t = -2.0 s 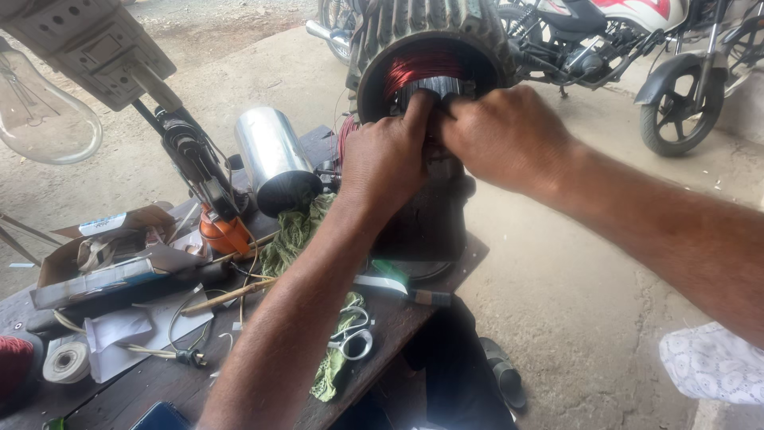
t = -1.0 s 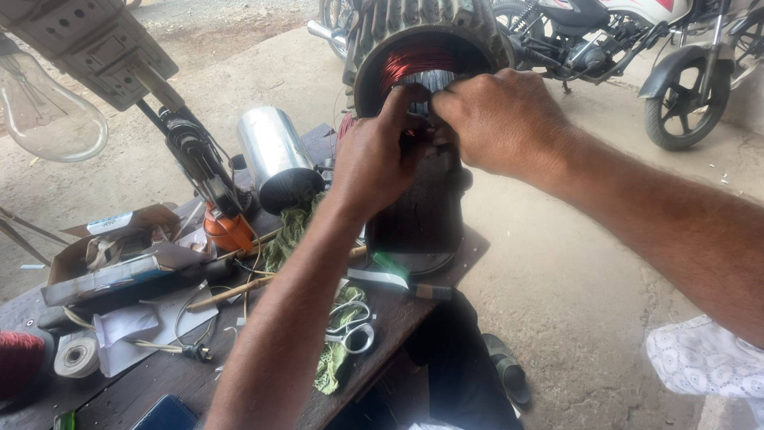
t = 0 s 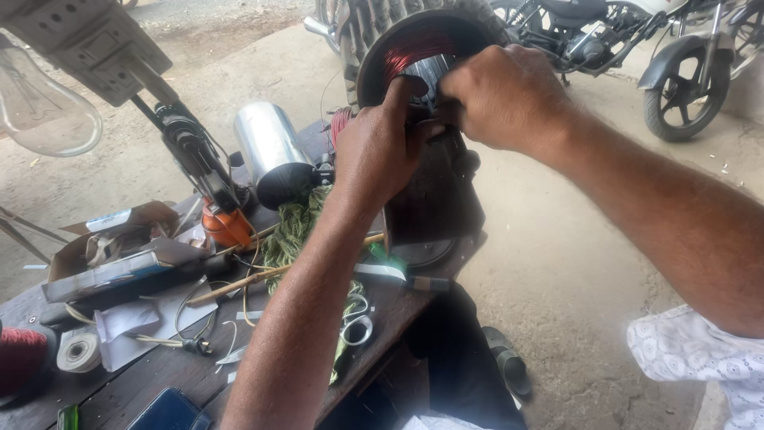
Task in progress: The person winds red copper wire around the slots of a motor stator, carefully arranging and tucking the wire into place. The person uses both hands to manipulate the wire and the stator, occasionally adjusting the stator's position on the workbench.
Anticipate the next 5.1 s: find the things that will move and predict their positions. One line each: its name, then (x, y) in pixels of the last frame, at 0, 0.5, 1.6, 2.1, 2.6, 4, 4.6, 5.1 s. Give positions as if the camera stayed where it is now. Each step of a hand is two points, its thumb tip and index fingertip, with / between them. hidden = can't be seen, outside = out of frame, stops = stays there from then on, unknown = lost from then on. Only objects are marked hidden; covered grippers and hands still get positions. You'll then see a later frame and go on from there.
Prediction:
green finned motor stator with red windings: (418, 48) (416, 47) (422, 59) (432, 54) (433, 54) (420, 52) (407, 64) (426, 71)
dark metal swivel stand: (432, 197) (432, 197) (432, 197) (432, 197) (432, 197) (407, 207) (415, 165) (475, 192)
left hand: (440, 122)/(414, 83) (433, 136)/(417, 97) (404, 142)/(412, 118) (428, 132)/(427, 135) (415, 153)/(428, 130) (380, 230)/(361, 196) (238, 109)/(226, 104) (267, 188)/(259, 180)
right hand: (463, 104)/(463, 101) (450, 108)/(446, 103) (476, 103)/(505, 88) (453, 99)/(504, 57) (460, 99)/(495, 68) (466, 122)/(491, 81) (599, 136)/(576, 144) (472, 245)/(478, 248)

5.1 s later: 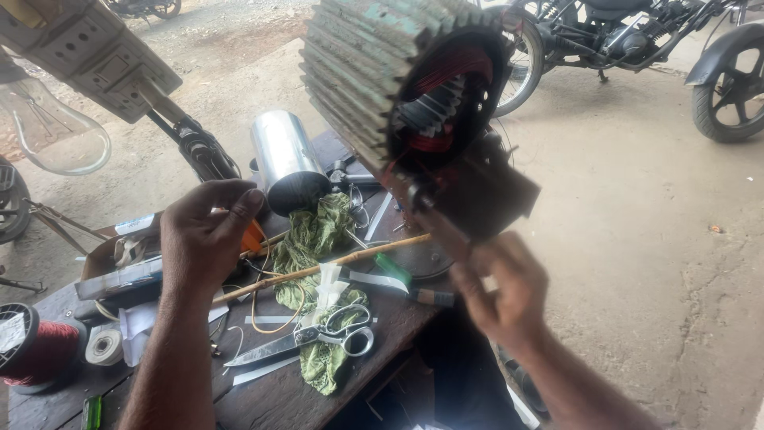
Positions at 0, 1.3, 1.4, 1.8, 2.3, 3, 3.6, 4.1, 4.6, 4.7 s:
dark metal swivel stand: (466, 201) (421, 205) (417, 203) (421, 221) stops
left hand: (256, 198)/(250, 190) (367, 191)/(370, 183) (359, 196)/(370, 177) (375, 176)/(399, 136) (383, 160)/(403, 152) (388, 199)/(398, 178) (376, 179)/(395, 145) (366, 161)/(389, 126) (374, 153)/(386, 116) (375, 152)/(384, 118)
right hand: (453, 257)/(463, 259) (411, 220)/(427, 215) (411, 229)/(419, 214) (404, 192)/(416, 135) (424, 174)/(422, 157) (444, 165)/(451, 147) (427, 171)/(433, 134) (410, 171)/(418, 138) (400, 168)/(419, 131) (400, 164)/(421, 134)

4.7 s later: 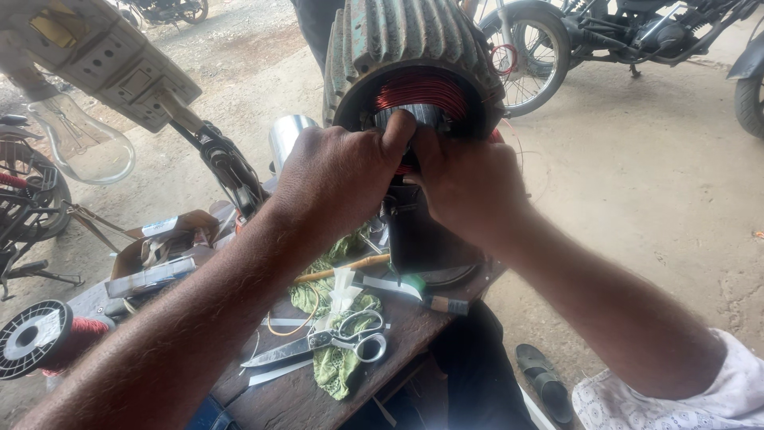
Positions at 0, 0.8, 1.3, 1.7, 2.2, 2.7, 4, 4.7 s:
left hand: (379, 159)/(388, 124) (382, 160)/(386, 129) (378, 155)/(386, 121) (374, 163)/(390, 122) (378, 162)/(391, 112) (385, 155)/(394, 125) (381, 157)/(400, 134) (394, 139)/(397, 113)
right hand: (406, 171)/(427, 141) (425, 161)/(426, 143) (395, 178)/(422, 136) (405, 171)/(422, 148) (404, 158)/(428, 155) (412, 165)/(426, 160) (409, 162)/(414, 157) (401, 161)/(409, 153)

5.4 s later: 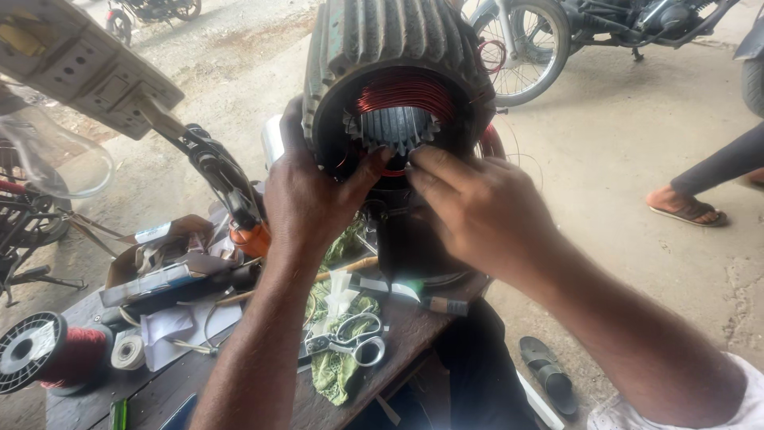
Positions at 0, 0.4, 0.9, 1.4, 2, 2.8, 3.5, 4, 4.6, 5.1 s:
green finned motor stator with red windings: (398, 90) (406, 92) (400, 89) (382, 85) (386, 77) (383, 91) (395, 81) (402, 85) (390, 96) (394, 85)
dark metal swivel stand: (418, 239) (418, 239) (410, 241) (428, 220) (430, 186) (393, 243) (416, 237) (416, 237) (416, 237) (455, 219)
left hand: (385, 155)/(305, 98) (381, 157)/(342, 124) (378, 152)/(323, 112) (388, 167)/(292, 120) (456, 213)/(347, 137) (367, 213)/(317, 137) (350, 177)/(362, 164) (365, 178)/(376, 171) (338, 195)/(269, 131) (415, 199)/(309, 128)
right hand: (429, 204)/(420, 177) (434, 188)/(442, 194) (427, 203)/(423, 192) (433, 149)/(466, 82) (442, 121)/(461, 86) (409, 222)/(410, 174) (410, 171)/(412, 157) (411, 177)/(405, 168) (438, 172)/(475, 164) (439, 154)/(453, 80)

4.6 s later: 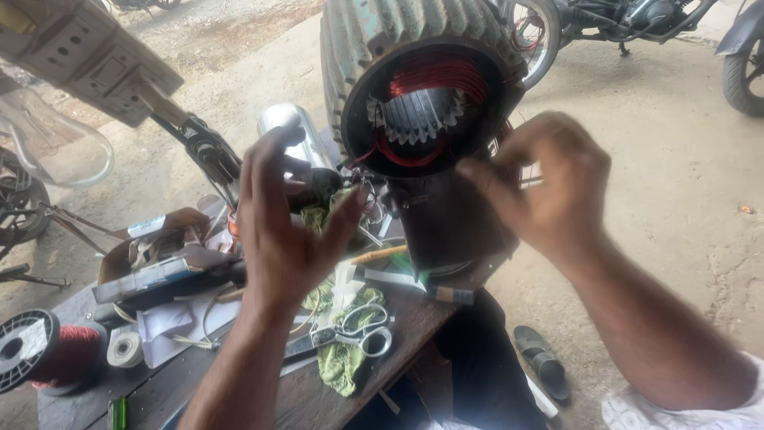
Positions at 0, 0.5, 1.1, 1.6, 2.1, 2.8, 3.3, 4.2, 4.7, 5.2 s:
green finned motor stator with red windings: (420, 81) (425, 70) (400, 76) (398, 77) (400, 77) (404, 75) (400, 84) (428, 79) (429, 84) (431, 85)
dark metal swivel stand: (451, 221) (485, 205) (469, 174) (472, 186) (385, 210) (368, 205) (366, 218) (471, 208) (481, 207) (487, 206)
left hand: (363, 183)/(298, 116) (437, 188)/(335, 114) (471, 190)/(401, 128) (429, 179)/(354, 126) (343, 132)/(293, 81) (345, 110)/(297, 59) (343, 111)/(303, 61) (398, 183)/(369, 154) (362, 179)/(359, 167) (413, 124)/(388, 140)
right hand: (460, 160)/(498, 153) (460, 143)/(475, 68) (476, 129)/(483, 100) (446, 137)/(471, 93) (453, 145)/(465, 146) outside outside (498, 211)/(510, 204) (496, 213)/(506, 216) (493, 220)/(501, 223)

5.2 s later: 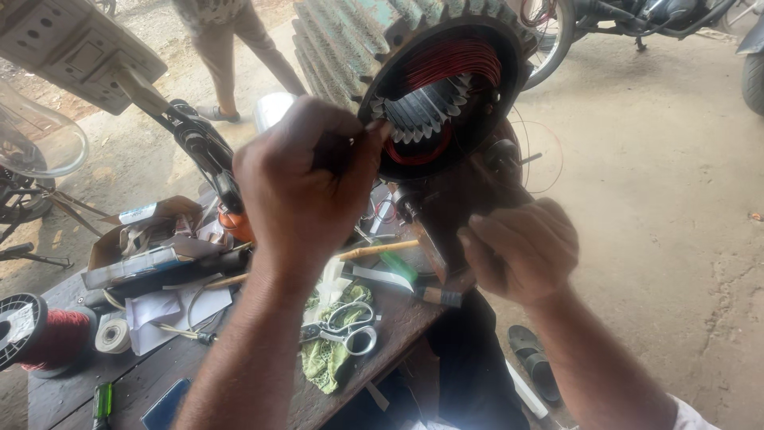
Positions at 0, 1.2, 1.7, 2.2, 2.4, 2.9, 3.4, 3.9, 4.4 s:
green finned motor stator with red windings: (415, 81) (439, 93) (406, 90) (368, 94) (387, 104) (379, 109) stops
dark metal swivel stand: (466, 209) (469, 195) (452, 205) (374, 203) (354, 201) stops
bundle of red copper wire coils: (507, 137) (507, 137) (507, 137) (507, 137) (507, 137) (457, 181) (461, 188) (470, 188) (479, 184)
left hand: (378, 124)/(352, 141) (284, 333)/(275, 327) (443, 249)/(411, 228) (320, 223)/(321, 217) (303, 207)/(307, 206) (385, 271)/(386, 271) (462, 278)/(461, 260) (480, 275)/(467, 239) (489, 270)/(479, 238)
right hand: (468, 225)/(477, 228) (570, 218)/(563, 227) (506, 205)/(504, 195) (528, 228)/(529, 223) (502, 234)/(501, 227) (456, 225)/(451, 212) (479, 241)/(485, 234) (491, 236)/(509, 228) (507, 216)/(521, 213)

